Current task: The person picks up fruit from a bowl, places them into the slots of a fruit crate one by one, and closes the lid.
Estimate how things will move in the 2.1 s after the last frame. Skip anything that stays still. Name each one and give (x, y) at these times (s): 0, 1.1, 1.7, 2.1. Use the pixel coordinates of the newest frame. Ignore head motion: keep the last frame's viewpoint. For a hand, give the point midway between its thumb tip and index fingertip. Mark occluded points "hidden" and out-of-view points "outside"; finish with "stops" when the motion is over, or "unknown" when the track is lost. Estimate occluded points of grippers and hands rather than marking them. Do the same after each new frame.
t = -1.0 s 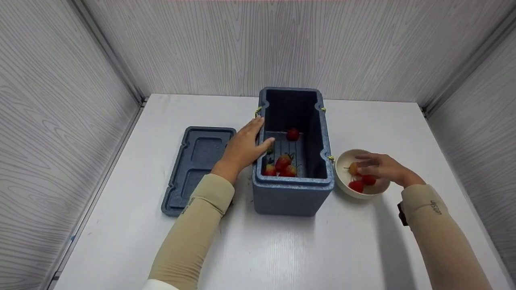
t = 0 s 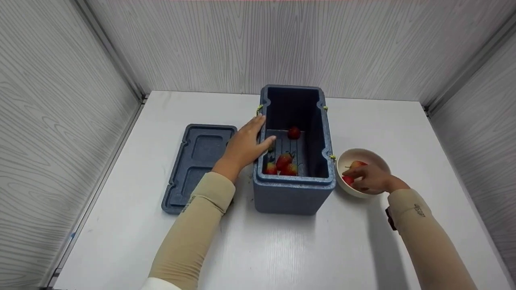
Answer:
red strawberry: (348, 180) (355, 149) (356, 121) hidden
right hand: (345, 177) (351, 145) (353, 118) unknown

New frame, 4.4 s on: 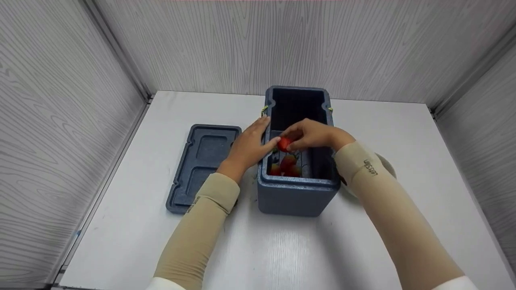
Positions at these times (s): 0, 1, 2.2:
red strawberry: (285, 144) (277, 169) (277, 169)

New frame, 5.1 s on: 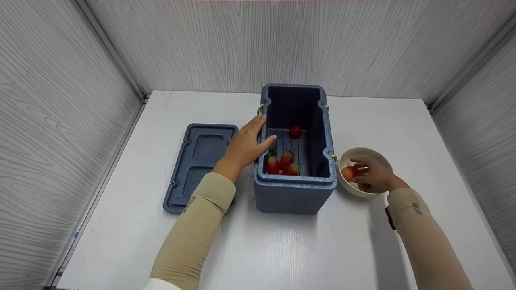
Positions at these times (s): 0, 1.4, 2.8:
yellow-red fruit with stem: (349, 173) (360, 137) hidden
right hand: (347, 166) (354, 134) unknown

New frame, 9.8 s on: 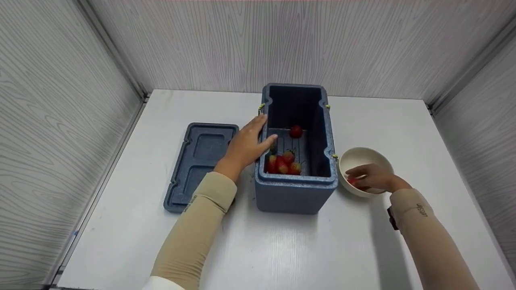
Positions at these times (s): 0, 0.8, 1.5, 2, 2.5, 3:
red fruit with thin stem: (354, 180) (350, 172) (365, 146) (371, 120) (365, 104) hidden
right hand: (346, 176) (344, 166) (360, 139) (366, 114) (360, 97) unknown

